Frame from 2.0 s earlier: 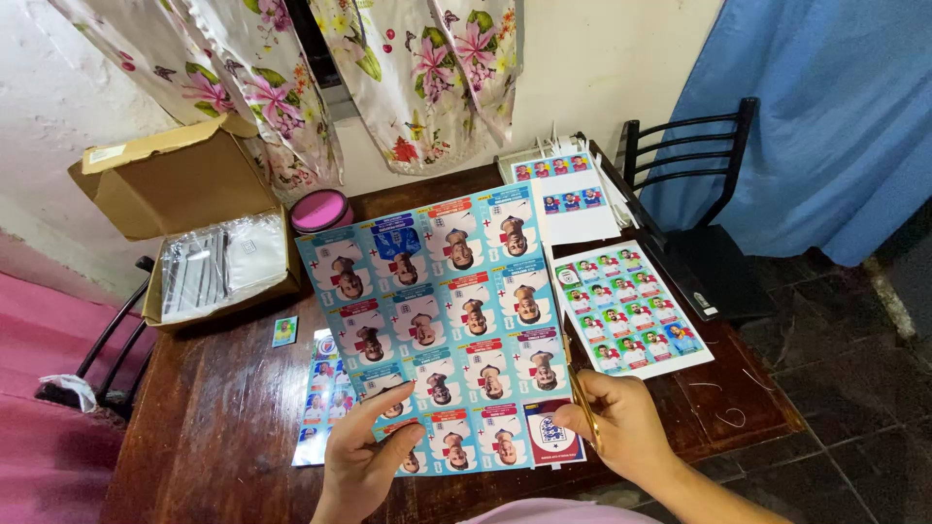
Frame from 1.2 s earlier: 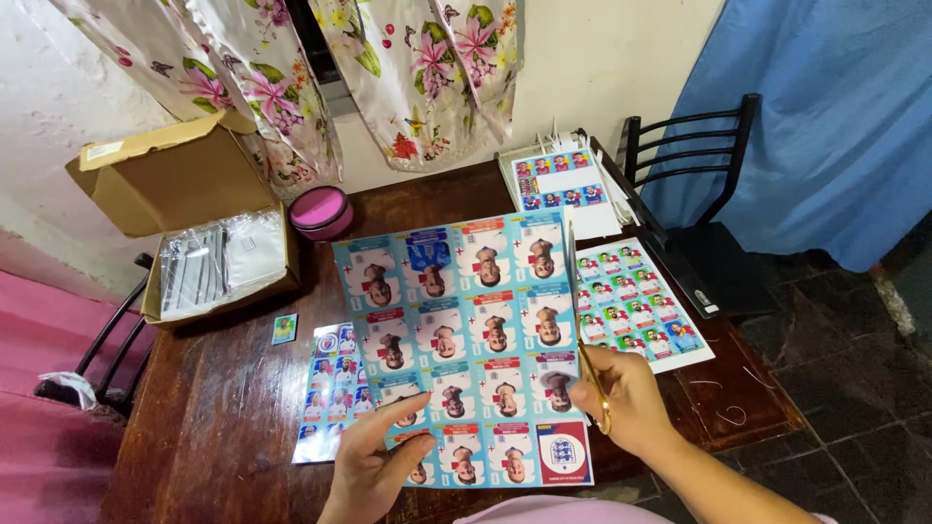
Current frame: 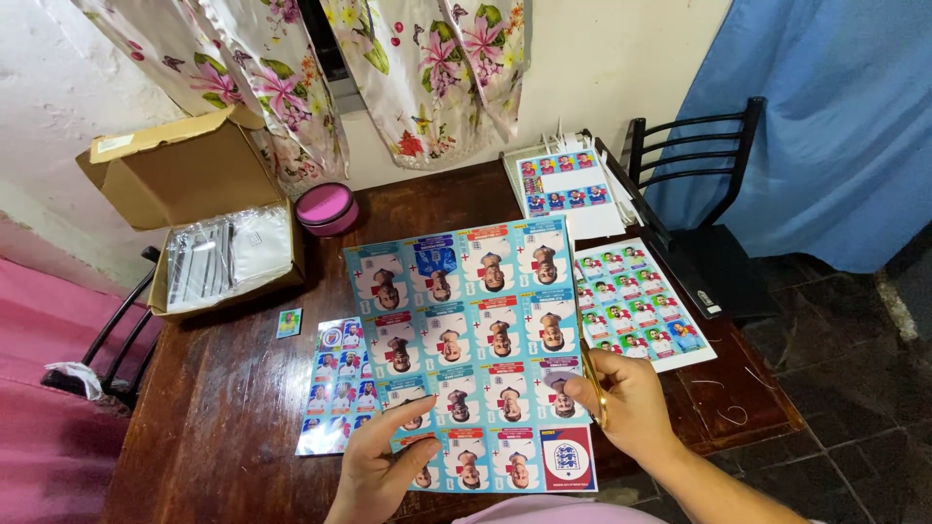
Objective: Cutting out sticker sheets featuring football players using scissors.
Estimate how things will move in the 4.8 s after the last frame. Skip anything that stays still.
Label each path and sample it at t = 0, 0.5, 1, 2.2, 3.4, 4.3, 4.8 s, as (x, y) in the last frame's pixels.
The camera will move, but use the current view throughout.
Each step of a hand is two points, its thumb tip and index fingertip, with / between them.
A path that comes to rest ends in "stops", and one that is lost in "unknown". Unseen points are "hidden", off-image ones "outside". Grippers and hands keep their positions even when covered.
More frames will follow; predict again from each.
gold-handled scissors: (585, 354) (562, 348) (563, 253) (547, 363) (535, 391) stops
light blue England sticker sheet: (475, 357) (480, 356) (451, 365) (326, 259) (334, 265) stops
left hand: (435, 447)/(430, 404) (449, 426)/(448, 385) (388, 427)/(399, 408) (290, 358)/(276, 329) (295, 369)/(281, 337) stops
right hand: (562, 384)/(575, 389) (540, 356)/(549, 372) (547, 297)/(567, 288) (541, 413)/(541, 407) (530, 446)/(538, 437) (540, 443)/(542, 436) (540, 444)/(542, 435)

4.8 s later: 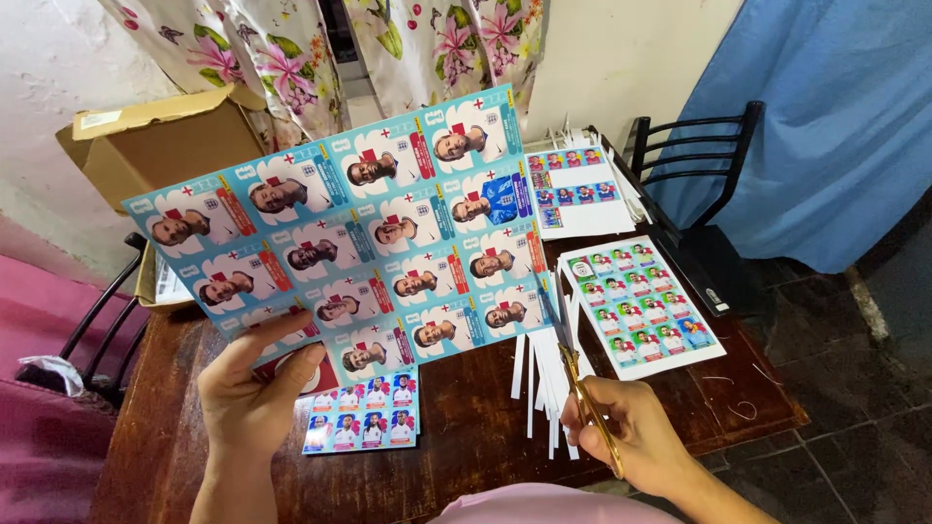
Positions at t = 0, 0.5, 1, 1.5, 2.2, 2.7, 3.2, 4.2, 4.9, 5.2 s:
gold-handled scissors: (575, 376) (576, 373) (577, 368) (577, 376) (576, 370) (574, 367) (580, 371) (598, 375) (702, 463) (727, 452)
light blue England sticker sheet: (361, 243) (360, 244) (358, 245) (359, 250) (365, 257) (363, 261) (364, 260) (327, 277) (351, 390) (361, 398)
left hand: (319, 355)/(302, 319) (320, 357)/(303, 323) (319, 358)/(301, 323) (318, 360)/(302, 325) (324, 366)/(308, 333) (322, 368)/(308, 334) (323, 369)/(309, 335) (278, 363)/(228, 311) (325, 344)/(339, 327) (400, 340)/(390, 325)
right hand: (583, 433)/(574, 427) (582, 434)/(577, 431) (571, 436)/(581, 434) (587, 439)/(580, 433) (568, 439)/(581, 432) (568, 439)/(582, 430) (571, 434)/(583, 427) (585, 421)/(593, 425) (696, 520)/(716, 521) (713, 500)/(734, 506)

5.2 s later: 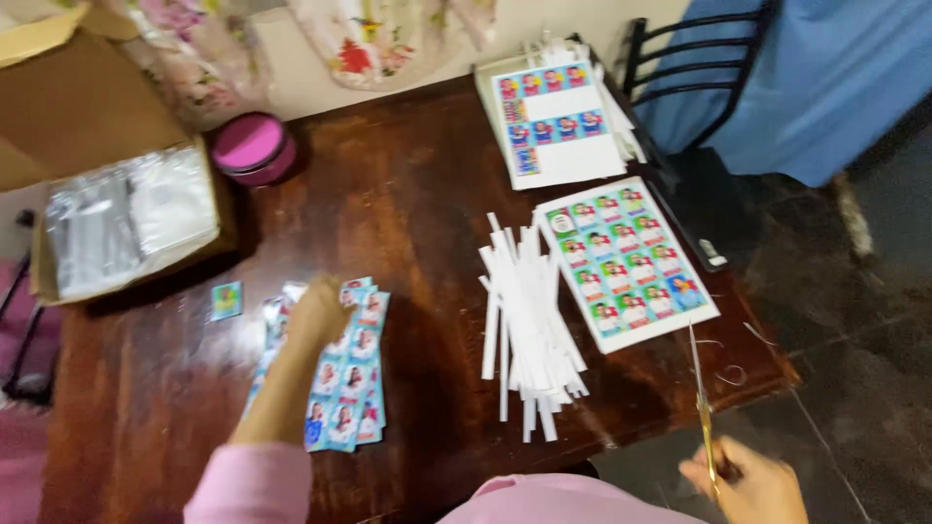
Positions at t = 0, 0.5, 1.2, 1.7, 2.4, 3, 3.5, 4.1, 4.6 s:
gold-handled scissors: (705, 415) (709, 322) (725, 359) (756, 358) (726, 257) (642, 256) (575, 405) stops
light blue England sticker sheet: (320, 367) (301, 406) stops
green and red Iran sticker sheet: (625, 262) (625, 262) (628, 268) (669, 328) (561, 307) (420, 370) (269, 270) stops
left hand: (355, 306)/(342, 289) (613, 379)/(609, 340) (611, 350)/(609, 343) (696, 442)/(686, 411) (419, 353)/(415, 329) (339, 429)/(335, 414) (190, 402)/(162, 377) (199, 410)/(165, 384) (195, 410)/(161, 381)
right hand: (686, 464)/(706, 467) (689, 346)/(719, 352) (704, 392)/(721, 401) (724, 369)/(733, 372) (684, 319)/(707, 312) (598, 333)/(619, 331) (576, 479)/(578, 450) (576, 493)/(565, 453) (580, 491)/(570, 443)

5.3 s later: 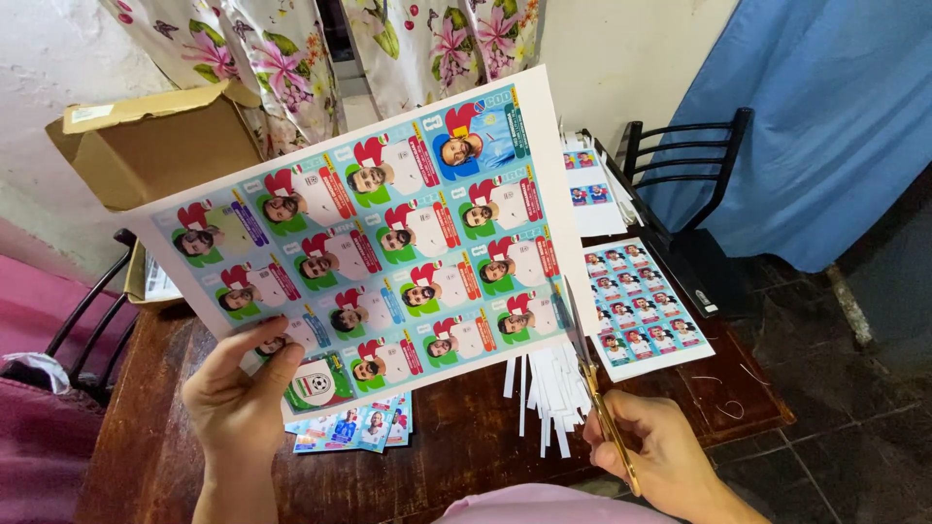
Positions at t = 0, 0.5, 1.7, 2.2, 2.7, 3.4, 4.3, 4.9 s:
gold-handled scissors: (591, 381) (590, 378) (594, 394) (596, 385) (590, 381) (589, 378) (605, 366) (604, 364)
green and red Iran sticker sheet: (370, 247) (366, 247) (403, 307) (411, 315) (400, 311) (399, 307) (428, 354) (428, 355)
left hand: (297, 353)/(278, 328) (296, 353)/(278, 327) (320, 382)/(314, 352) (324, 387)/(314, 367) (323, 387)/(312, 364) (323, 391)/(314, 368) (344, 419)/(337, 396) (343, 418)/(336, 396)
right hand: (587, 451)/(594, 439) (584, 453)/(600, 445) (613, 454)/(577, 443) (585, 443)/(579, 425) (576, 442)/(588, 440) (570, 437)/(586, 441) (593, 433)/(572, 394) (587, 437)/(580, 407)

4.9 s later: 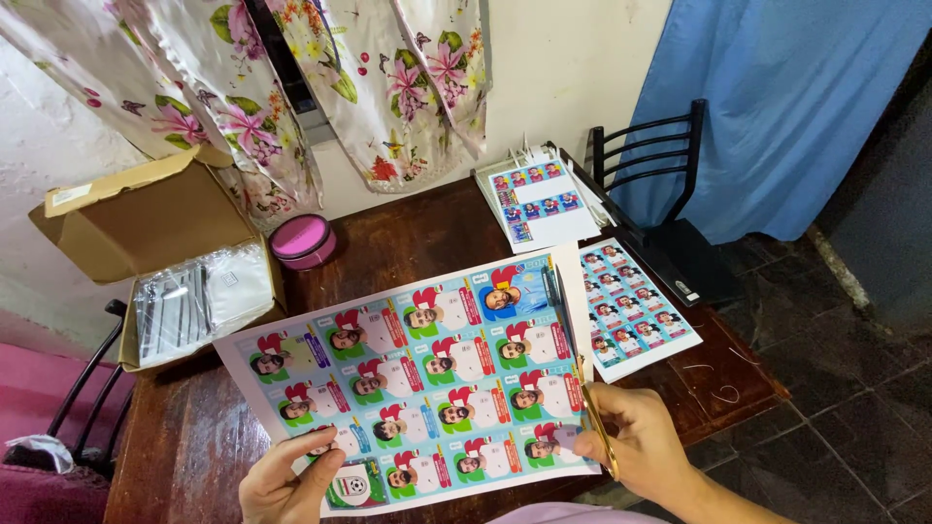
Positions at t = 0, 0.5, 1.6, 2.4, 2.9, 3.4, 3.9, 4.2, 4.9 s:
gold-handled scissors: (581, 370) (579, 366) (577, 365) (574, 364) (575, 360) (574, 358) (552, 342) (557, 274) (562, 222)
green and red Iran sticker sheet: (417, 381) (415, 378) (424, 392) (426, 394) (429, 398) (434, 395) (435, 379) (406, 377) (433, 308)
left hand: (339, 457)/(329, 436) (340, 458)/(330, 437) (348, 462)/(341, 439) (347, 464)/(344, 441) (347, 465)/(343, 441) (355, 465)/(351, 439) (372, 437)/(370, 413) (328, 418)/(336, 404) (339, 419)/(321, 381)
right hand: (571, 445)/(566, 415) (563, 437)/(573, 427) (563, 432)/(570, 419) (567, 431)/(577, 427) (565, 426)/(579, 419) (561, 420)/(571, 415) (544, 381)/(564, 397) (542, 330)/(557, 296) (526, 284)/(536, 274)

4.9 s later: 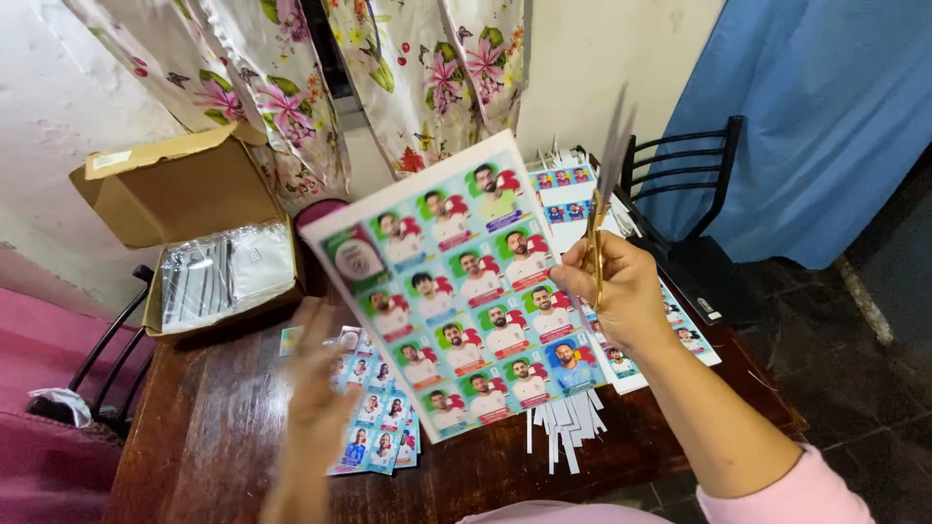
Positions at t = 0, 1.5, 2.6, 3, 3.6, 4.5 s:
gold-handled scissors: (600, 215) (569, 401) (574, 403) (575, 398) (571, 390) (574, 382)
green and red Iran sticker sheet: (463, 288) (368, 224) (377, 221) (374, 223) (374, 217) (417, 281)
left hand: (363, 386)/(349, 347) (352, 342)/(328, 305) (360, 345)/(337, 309) (358, 345)/(335, 309) (359, 344)/(334, 306) (387, 379)/(369, 345)
right hand: (557, 274)/(568, 264) (581, 471)/(573, 450) (586, 476)/(582, 457) (582, 469)/(580, 460) (568, 460)/(578, 461) (575, 449)/(562, 434)

